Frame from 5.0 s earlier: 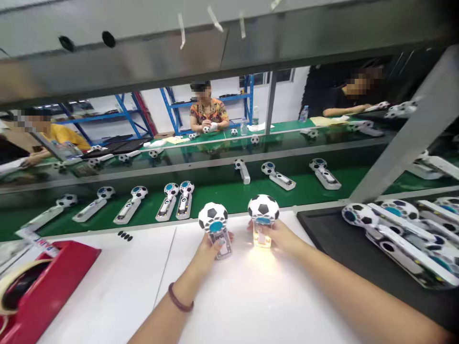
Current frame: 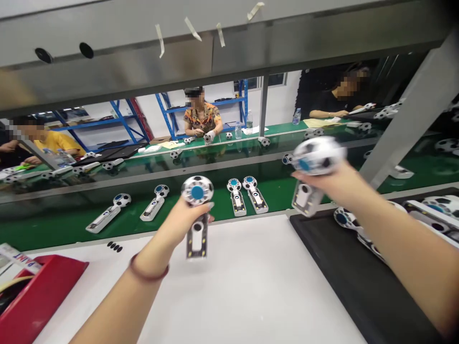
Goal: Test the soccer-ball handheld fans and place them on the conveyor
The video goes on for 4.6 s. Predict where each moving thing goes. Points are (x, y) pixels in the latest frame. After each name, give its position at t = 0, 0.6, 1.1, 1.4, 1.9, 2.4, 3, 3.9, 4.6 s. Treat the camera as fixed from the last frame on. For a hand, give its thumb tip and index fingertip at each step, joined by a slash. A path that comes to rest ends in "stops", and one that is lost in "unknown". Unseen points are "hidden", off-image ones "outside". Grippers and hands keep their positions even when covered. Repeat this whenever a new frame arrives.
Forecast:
soccer-ball handheld fan: (197, 216) (228, 183) stops
soccer-ball handheld fan: (313, 175) (302, 178) stops
soccer-ball handheld fan: (237, 196) (246, 194) (241, 227) (205, 259) (219, 256) stops
soccer-ball handheld fan: (255, 194) (263, 192) (272, 203) (262, 244) (245, 240) (242, 238) stops
left hand: (210, 203)/(207, 198) (252, 193)/(248, 193) (235, 196)/(248, 207) (193, 218)/(214, 239) (222, 254)/(219, 242) (227, 263)/(224, 241) (226, 262)/(225, 241) (225, 263)/(223, 242) (226, 268)/(222, 241)
right hand: (299, 175)/(310, 147) (257, 195)/(265, 183) (276, 176)/(261, 189) (266, 230)/(252, 216) (241, 242)/(238, 238) (238, 254)/(235, 232) (238, 251)/(236, 236) (240, 258)/(238, 234) (240, 257)/(239, 233)

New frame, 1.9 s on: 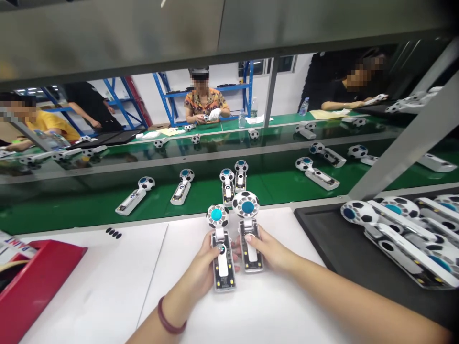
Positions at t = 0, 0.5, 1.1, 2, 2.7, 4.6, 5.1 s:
soccer-ball handheld fan: (222, 248) (222, 247) (221, 248) (221, 247) (222, 248) hidden (236, 158)
soccer-ball handheld fan: (249, 232) (247, 231) (246, 231) (245, 231) (247, 230) hidden (328, 154)
left hand: (224, 246)/(221, 233) (230, 255)/(226, 232) (229, 255)/(227, 233) (228, 255)/(225, 233) (229, 260)/(224, 232) unknown
right hand: (245, 235)/(241, 231) (243, 248)/(238, 224) (242, 244)/(240, 228) (244, 251)/(241, 226) (244, 250)/(242, 225) unknown

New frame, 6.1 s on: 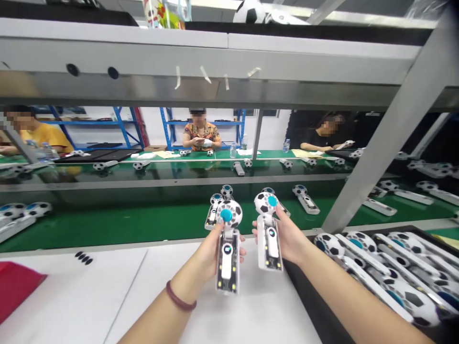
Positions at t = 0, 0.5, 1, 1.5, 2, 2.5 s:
soccer-ball handheld fan: (270, 231) (222, 251) (220, 243) (213, 242) stops
soccer-ball handheld fan: (229, 247) (190, 258) (193, 253) stops
left hand: (225, 222)/(240, 236) (185, 235)/(201, 245) (202, 261)/(199, 252) (204, 265)/(202, 253) stops
right hand: (273, 205)/(258, 218) (251, 231)/(237, 238) (232, 249)/(232, 247) (225, 258)/(228, 249) stops

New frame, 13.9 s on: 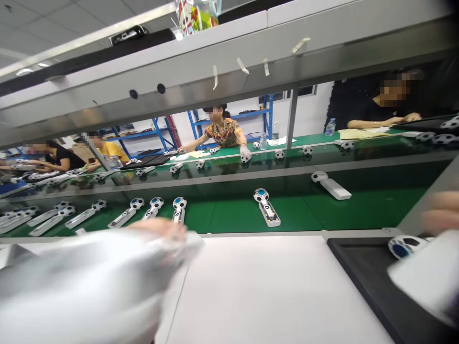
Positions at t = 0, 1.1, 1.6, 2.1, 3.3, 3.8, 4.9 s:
soccer-ball handheld fan: (266, 207) (271, 212) (292, 239) (285, 251) (280, 248) (279, 249) (276, 253)
soccer-ball handheld fan: (179, 210) (200, 209) (227, 250) (237, 243) (241, 246) stops

